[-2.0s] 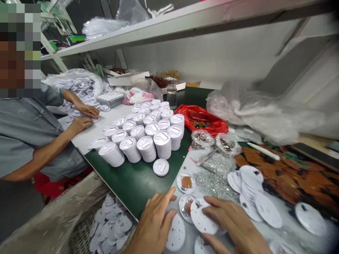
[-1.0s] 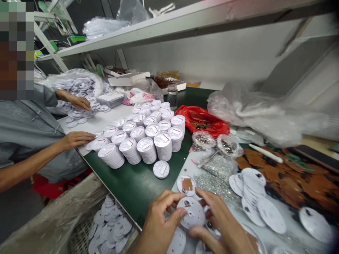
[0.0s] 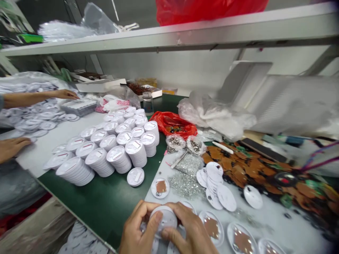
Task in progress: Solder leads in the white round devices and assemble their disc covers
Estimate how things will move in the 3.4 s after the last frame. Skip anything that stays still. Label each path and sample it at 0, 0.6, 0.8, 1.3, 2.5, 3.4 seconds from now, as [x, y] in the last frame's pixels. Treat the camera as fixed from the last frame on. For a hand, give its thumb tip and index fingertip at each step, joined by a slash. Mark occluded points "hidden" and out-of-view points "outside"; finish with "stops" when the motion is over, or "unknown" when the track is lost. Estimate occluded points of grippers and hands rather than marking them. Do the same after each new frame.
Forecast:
white perforated disc cover: [163, 220] [166, 224] [169, 222] stops
white perforated disc cover: [215, 170] [217, 171] [195, 200] [159, 198] [160, 189] [158, 192]
white round housing with circuit board: [160, 187] [160, 187] [160, 187] [160, 187] [160, 190] [158, 195]
left hand: [160, 207]/[161, 214] [162, 211]/[164, 204] [173, 216]/[177, 194] [159, 200]/[167, 200] [154, 201]/[155, 177] [156, 186]/[159, 193]
right hand: [170, 225]/[163, 209] [212, 171]/[218, 168] [195, 203]/[195, 199] [163, 208]/[161, 200] [168, 194]/[159, 192] [160, 189]/[163, 197]

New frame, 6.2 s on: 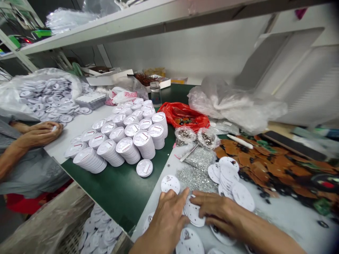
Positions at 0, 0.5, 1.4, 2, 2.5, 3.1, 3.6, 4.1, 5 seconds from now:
white perforated disc cover: [195, 210] [190, 204] [201, 210] [202, 213] [196, 207] [194, 203] [198, 211] [194, 207] [194, 207]
white round housing with circuit board: [194, 211] [190, 206] [203, 214] [203, 216] [197, 212] [197, 206] [201, 213] hidden hidden
white perforated disc cover: hidden hidden hidden hidden [247, 199] [249, 198] [252, 207] [241, 240] [225, 221]
white round housing with circuit board: [223, 233] [223, 233] [223, 233] [223, 233] [223, 233] [223, 233] [223, 233] [223, 233] [226, 223]
left hand: [182, 218]/[189, 189] [191, 202]/[195, 195] [201, 212]/[200, 202] [201, 213]/[200, 209] [193, 201]/[192, 208] [194, 206]/[191, 190] [204, 214]/[205, 201] [211, 243]/[214, 211] [218, 220]/[219, 203]

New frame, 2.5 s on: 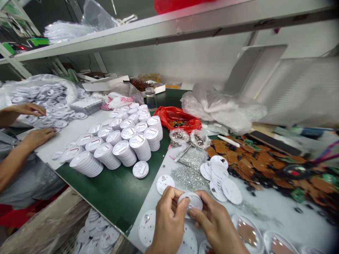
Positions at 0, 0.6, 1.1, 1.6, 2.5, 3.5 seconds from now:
white perforated disc cover: [231, 190] [235, 190] [235, 197] [227, 228] [214, 212] [215, 223]
white round housing with circuit board: [215, 218] [215, 218] [215, 218] [215, 218] [213, 213] [216, 226]
left hand: [185, 196]/[185, 203] [187, 201]/[184, 188] [195, 207]/[198, 196] [203, 235]/[206, 205] [208, 212]/[209, 197] [215, 211]/[212, 220]
right hand: [188, 208]/[189, 208] [227, 198]/[224, 184] [232, 212]/[231, 194] [232, 241]/[225, 221] [219, 229]/[216, 200] [223, 215]/[215, 223]

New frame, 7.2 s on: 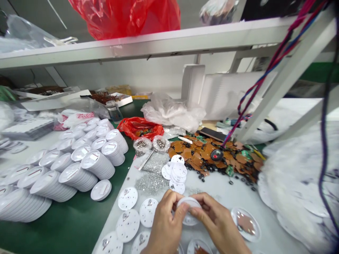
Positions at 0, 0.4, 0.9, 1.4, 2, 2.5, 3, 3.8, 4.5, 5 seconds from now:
white perforated disc cover: [189, 209] [191, 210] [196, 219] stops
white round housing with circuit board: [189, 212] [191, 212] [196, 219] hidden hidden hidden hidden hidden hidden hidden
white perforated disc cover: [179, 173] [179, 173] [177, 171] [186, 198] [222, 231] [235, 222] [224, 218] [218, 215] [223, 220] [223, 220]
left hand: [186, 200]/[186, 210] [189, 201]/[190, 204] [188, 211]/[192, 203] [185, 191]/[185, 192] [221, 237]/[210, 205] [201, 229]/[206, 195] [206, 224]/[210, 199] [218, 208]/[215, 217] [214, 213]/[213, 205] [180, 194]/[182, 188]
right hand: [191, 208]/[188, 203] [196, 204]/[189, 199] [174, 168]/[177, 165] [197, 203]/[200, 209] [226, 251]/[225, 238] [237, 238]/[232, 220] [229, 230]/[224, 218] [222, 213]/[216, 214] [192, 180]/[189, 176] [185, 184]/[182, 165]

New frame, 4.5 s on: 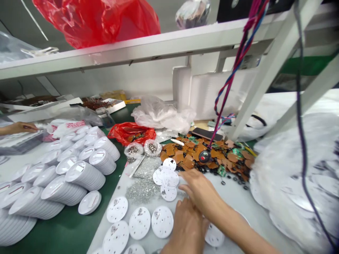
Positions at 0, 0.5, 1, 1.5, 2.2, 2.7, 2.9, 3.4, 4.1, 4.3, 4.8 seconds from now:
white perforated disc cover: [171, 179] [174, 180] [222, 249] [243, 225] [241, 222] [234, 224] [234, 224] [238, 221] stops
bunch of white disc covers: [165, 180] [165, 180] [165, 180] [165, 180] [165, 180] [165, 180] [165, 180] [165, 180] [166, 184] [166, 183] [154, 171]
left hand: [206, 218]/[206, 209] [168, 201]/[172, 194] [216, 232]/[218, 246] [222, 229]/[226, 200] [236, 218]/[239, 212] [233, 214]/[231, 225] [232, 210]/[231, 217] [194, 228]/[200, 214] [162, 176]/[163, 166] [164, 176]/[164, 171] [154, 167]/[154, 170]
right hand: [183, 184]/[180, 180] [176, 189]/[172, 169] outside/[219, 242] [240, 233]/[237, 218] [245, 233]/[244, 208] [233, 230]/[228, 220] [235, 230]/[226, 211] [241, 217]/[235, 204] [166, 198]/[169, 183] [168, 197]/[169, 183] [171, 197]/[166, 185]

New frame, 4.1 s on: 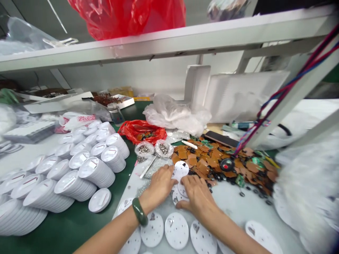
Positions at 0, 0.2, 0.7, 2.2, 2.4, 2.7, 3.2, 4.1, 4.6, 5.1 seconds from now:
bunch of white disc covers: [178, 188] [177, 187] [167, 173] [215, 210] outside outside outside [239, 250] stops
white perforated disc cover: [181, 169] [181, 169] [181, 169] [181, 169] [181, 169] [181, 169] [183, 167] outside outside outside
left hand: [175, 179]/[175, 169] [177, 179]/[176, 174] [167, 170]/[167, 172] [224, 211]/[213, 203] outside [248, 213]/[253, 204] [187, 166]/[183, 161] outside/[198, 244] unknown

